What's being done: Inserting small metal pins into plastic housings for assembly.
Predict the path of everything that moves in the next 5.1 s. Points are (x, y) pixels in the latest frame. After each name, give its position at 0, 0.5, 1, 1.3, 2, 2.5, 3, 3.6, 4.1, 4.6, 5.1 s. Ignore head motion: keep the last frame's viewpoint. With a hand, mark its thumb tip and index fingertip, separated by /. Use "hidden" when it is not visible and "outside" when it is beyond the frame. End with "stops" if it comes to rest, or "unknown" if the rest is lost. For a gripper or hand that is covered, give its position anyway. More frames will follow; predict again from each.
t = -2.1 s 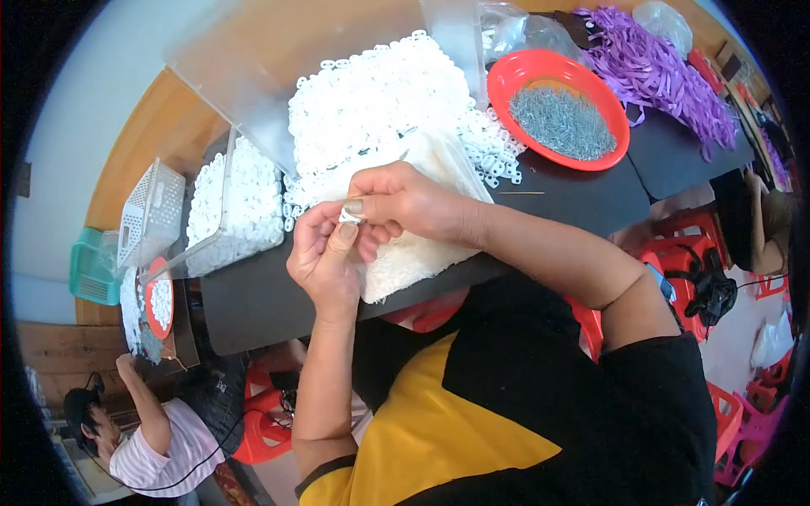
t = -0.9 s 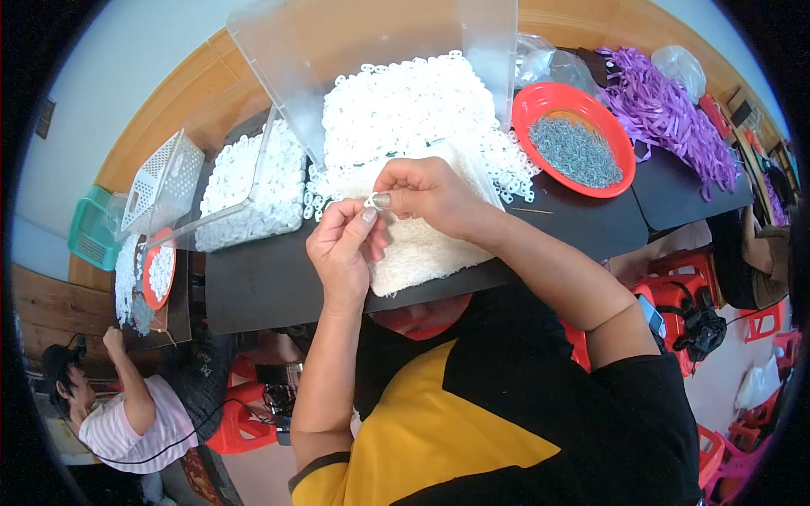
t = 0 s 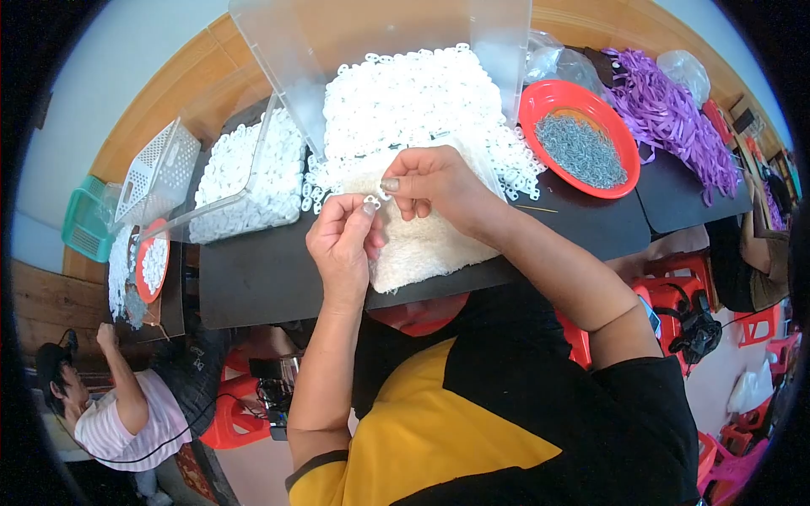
white plastic housing: (371, 202) (379, 204) (378, 206) (384, 212) (390, 214) (386, 189) stops
white plastic housing half: (382, 194) (389, 212) (396, 229) stops
thin wooden stick: (538, 209) (538, 209) (539, 231) (540, 245) (540, 273) (473, 232) (394, 189) (394, 193) stops
left hand: (366, 205)/(371, 208) (376, 205)/(374, 192) (380, 209)/(378, 198) (384, 215)/(381, 206) (384, 216)/(386, 207) (380, 189)/(379, 190) stops
right hand: (391, 183)/(386, 193) (386, 193)/(388, 203) (524, 198)/(529, 193) (539, 225)/(537, 215) (544, 281)/(549, 263) (505, 231)/(504, 221) (410, 188)/(405, 185) (414, 190)/(404, 188) stops

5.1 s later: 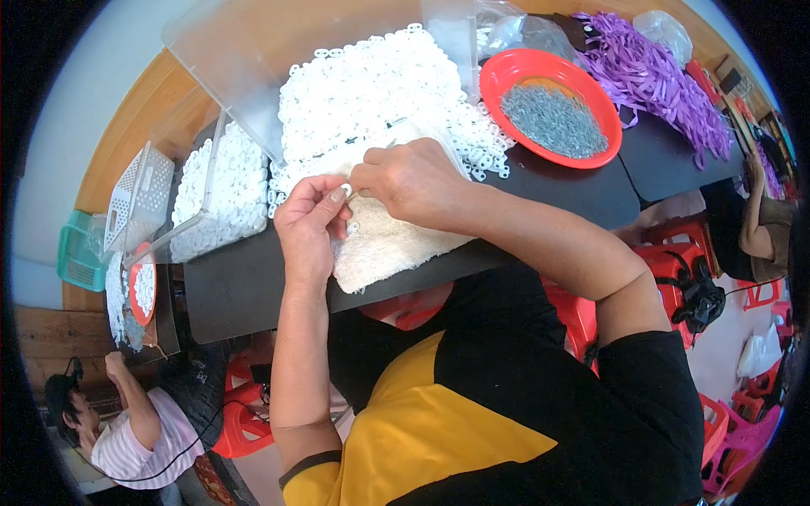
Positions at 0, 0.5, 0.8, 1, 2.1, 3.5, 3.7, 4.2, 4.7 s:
thin wooden stick: (354, 194) (353, 194) (352, 196) (353, 196) (352, 198) hidden hidden (459, 181) (507, 178)
left hand: (339, 189)/(343, 183) (339, 188)/(342, 183) (339, 187)/(342, 182) (339, 188)/(343, 182) (338, 187)/(341, 183) (337, 190)/(338, 182) (339, 190)/(339, 182) (337, 203)/(335, 198) (354, 235)/(350, 231)
right hand: (375, 189)/(367, 187) (374, 190)/(371, 186) (373, 193)/(372, 186) (371, 196)/(370, 188) (372, 196)/(370, 188) (372, 208)/(358, 202) (373, 204)/(366, 200) (481, 182)/(480, 178) (523, 188)/(522, 180)

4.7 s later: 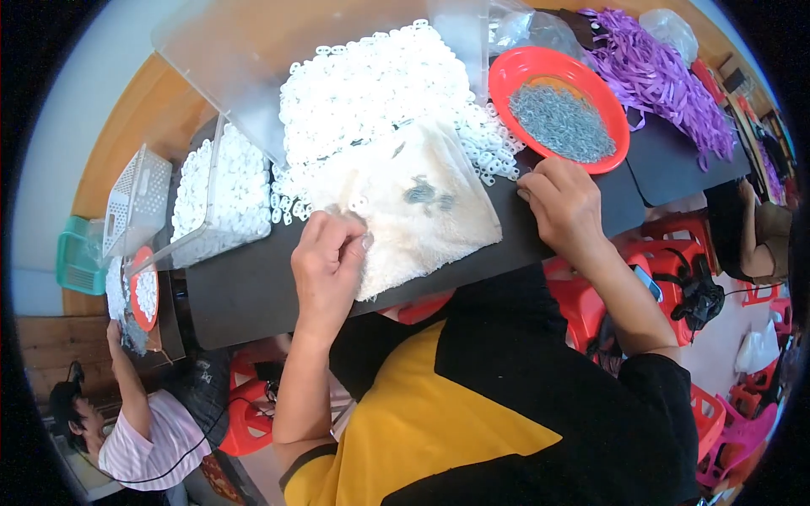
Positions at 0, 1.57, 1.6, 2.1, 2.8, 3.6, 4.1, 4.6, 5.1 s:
white plastic housing: (358, 204) (353, 202) (351, 200) (334, 229) (346, 219) (338, 215) (332, 209) hidden hidden
white plastic housing half: (367, 240) hidden hidden hidden hidden (338, 225) (329, 216) (334, 216) (337, 214)
left hand: (361, 240)/(357, 236) (337, 225)/(333, 227) (335, 225)/(334, 227) (324, 228)/(334, 227) (349, 248)/(340, 238) (335, 222)/(329, 211) (330, 219)/(333, 213) stops
right hand: (531, 192)/(532, 184) (358, 196)/(353, 189) (357, 201)/(350, 194) (349, 224)/(334, 218) (356, 215)/(351, 207) (348, 211)/(342, 204) (348, 207)/(343, 201) (349, 204)/(350, 197) (355, 205)/(353, 195)

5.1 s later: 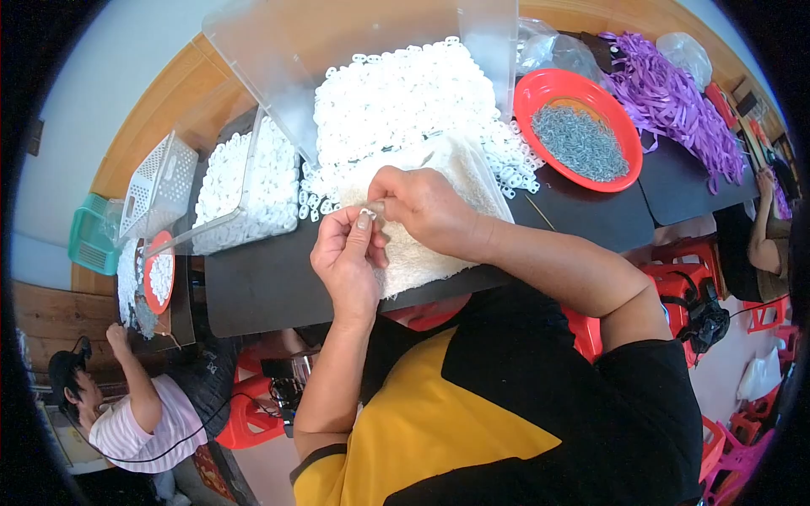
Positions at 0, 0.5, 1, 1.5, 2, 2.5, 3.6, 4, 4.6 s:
white plastic housing half: (367, 214) (370, 217) (369, 215) (368, 220) (368, 217) (371, 222) (360, 216) (370, 200) (371, 198)
right hand: (385, 207)/(383, 197) (387, 207)/(383, 201) (387, 208)/(383, 202) (383, 214)/(381, 209) (385, 210)/(378, 201) (384, 220)/(381, 212) (386, 191)/(385, 188) (384, 180)/(381, 179) (381, 188)/(380, 189)

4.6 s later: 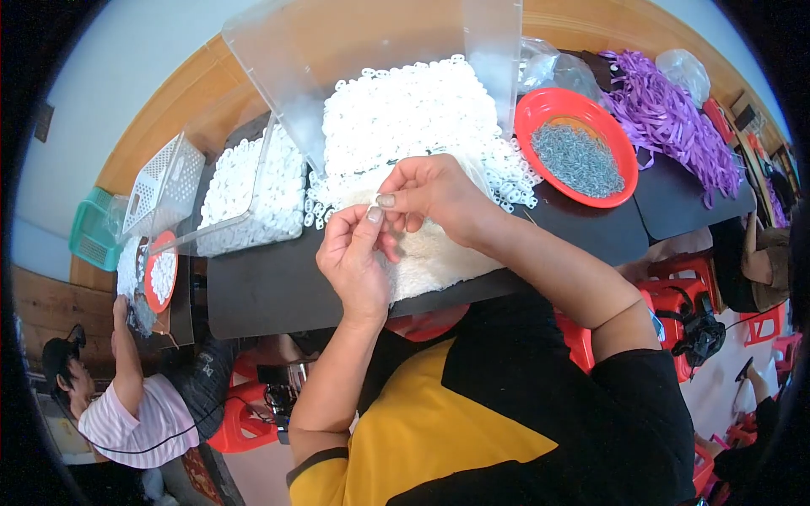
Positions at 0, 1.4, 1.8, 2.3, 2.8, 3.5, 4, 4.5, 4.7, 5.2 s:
white plastic housing: (378, 200) (381, 231) (191, 187) hidden hidden hidden hidden hidden hidden hidden
white plastic housing half: (375, 209) (381, 232) (191, 187) hidden hidden hidden hidden hidden hidden hidden
small bunch of metal pins: hidden hidden hidden hidden hidden hidden (412, 193) (398, 198) (405, 199) (398, 201)
left hand: (370, 210)/(375, 211) (400, 238)/(378, 220) (221, 184)/(205, 169) (335, 238)/(333, 229) (335, 246)/(331, 235) (338, 232)/(337, 219) (334, 228)/(328, 226) (393, 217)/(385, 207) (399, 207)/(391, 206) (387, 206)/(392, 210)
right hand: (385, 200)/(383, 201) (388, 224)/(401, 235) (402, 165)/(400, 181) (415, 187)/(415, 182) (441, 196)/(443, 194) (413, 190)/(417, 189) (411, 193)/(411, 191) (406, 190)/(403, 189) (408, 191)/(401, 186) (408, 193)/(390, 185)

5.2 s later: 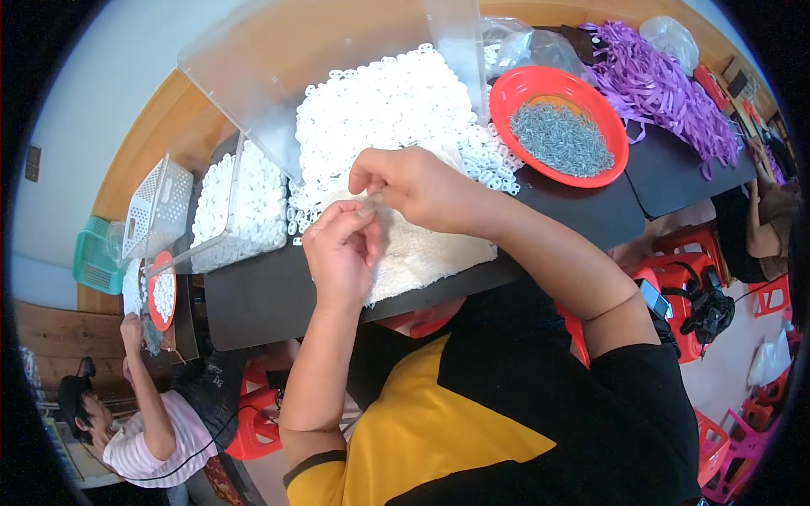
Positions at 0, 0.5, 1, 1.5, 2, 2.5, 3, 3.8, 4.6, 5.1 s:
small bunch of metal pins: (372, 202) (370, 205) (375, 208) (373, 198) (387, 212) (391, 213) (391, 218) (390, 216) (395, 209) (391, 204)
left hand: (362, 208)/(367, 212) (361, 215)/(364, 219) (365, 213)/(370, 214) (366, 207)/(366, 214) (377, 212)/(380, 216) (385, 216)/(381, 208) (382, 224)/(380, 225) (382, 220)/(380, 225) (387, 212)/(384, 216) (383, 213)/(379, 205)
right hand: (381, 193)/(362, 187) (382, 195)/(363, 186) (377, 202)/(381, 194) (383, 196)/(386, 190) (396, 214)/(396, 206) (403, 213)/(404, 213) (401, 219)/(402, 215) (548, 73)/(547, 66) (410, 203)/(411, 197) (406, 205)/(404, 198)

